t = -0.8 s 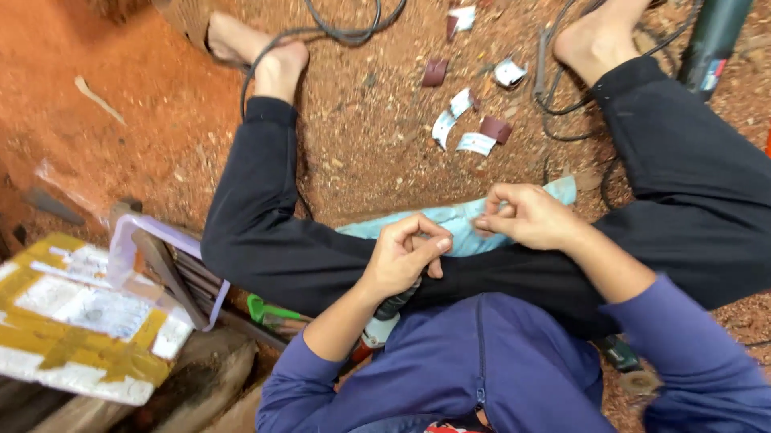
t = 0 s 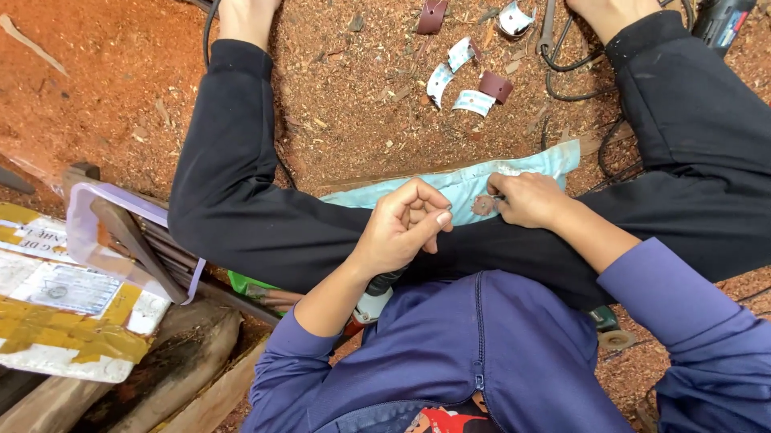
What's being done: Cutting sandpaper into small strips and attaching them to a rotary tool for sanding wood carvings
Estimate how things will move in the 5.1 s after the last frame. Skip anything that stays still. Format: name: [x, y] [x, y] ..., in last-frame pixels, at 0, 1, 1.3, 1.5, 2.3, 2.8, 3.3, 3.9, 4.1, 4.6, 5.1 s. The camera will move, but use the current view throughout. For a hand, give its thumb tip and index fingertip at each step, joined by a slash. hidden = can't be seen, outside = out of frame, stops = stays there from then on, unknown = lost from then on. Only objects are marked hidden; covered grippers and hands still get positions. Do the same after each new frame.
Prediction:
worn brown sandpaper piece: [484, 206] [479, 212] [473, 160] [469, 123] hidden hidden outside stops
curved white-backed sandpaper strip: [438, 83] [438, 83] [438, 83] [438, 83] [438, 83] [438, 83] [445, 71] [436, 157] [423, 172] [409, 194] [411, 184]
small metal screw: [448, 208] hidden hidden hidden hidden hidden hidden [442, 183] [442, 186] hidden hidden
left hand: [444, 216]/[446, 206] [446, 226]/[447, 214] [442, 180]/[447, 163] [457, 137]/[456, 105] [255, 48]/[252, 33] [441, 184]/[449, 177] [445, 195]/[442, 192] [446, 199]/[445, 184] [446, 200]/[444, 188] [429, 194]/[436, 150] [426, 203]/[418, 186]
right hand: [501, 203]/[496, 196] [488, 211]/[486, 205] [495, 178]/[492, 171] [484, 138]/[483, 124] [482, 218]/[472, 214] [504, 130]/[501, 128] [445, 106]/[449, 100] [482, 171]/[487, 171] [466, 187]/[473, 189] [448, 217]/[459, 219] [460, 34]/[465, 41]

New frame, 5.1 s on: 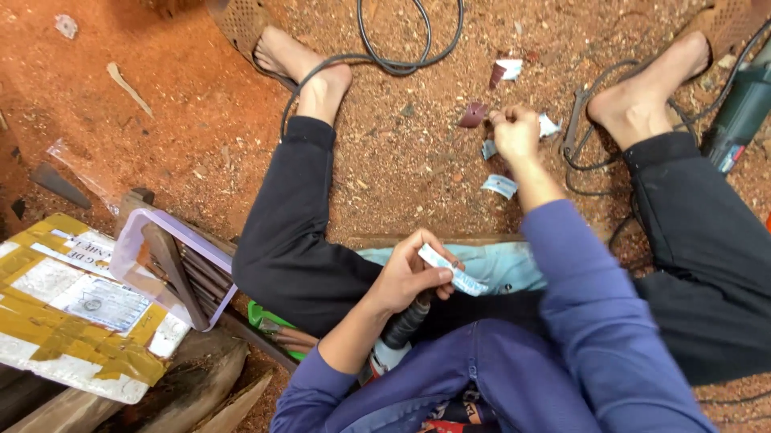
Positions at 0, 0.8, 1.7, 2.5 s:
curved white-backed sandpaper strip: [452, 269] [434, 288] [432, 282] [449, 278]
maroon and white sandpaper strip: [506, 71] [506, 71] [450, 242] [456, 253]
right hand: [487, 118]/[491, 124] [486, 114]/[494, 112] [472, 252]/[479, 254] [506, 269]/[489, 253]

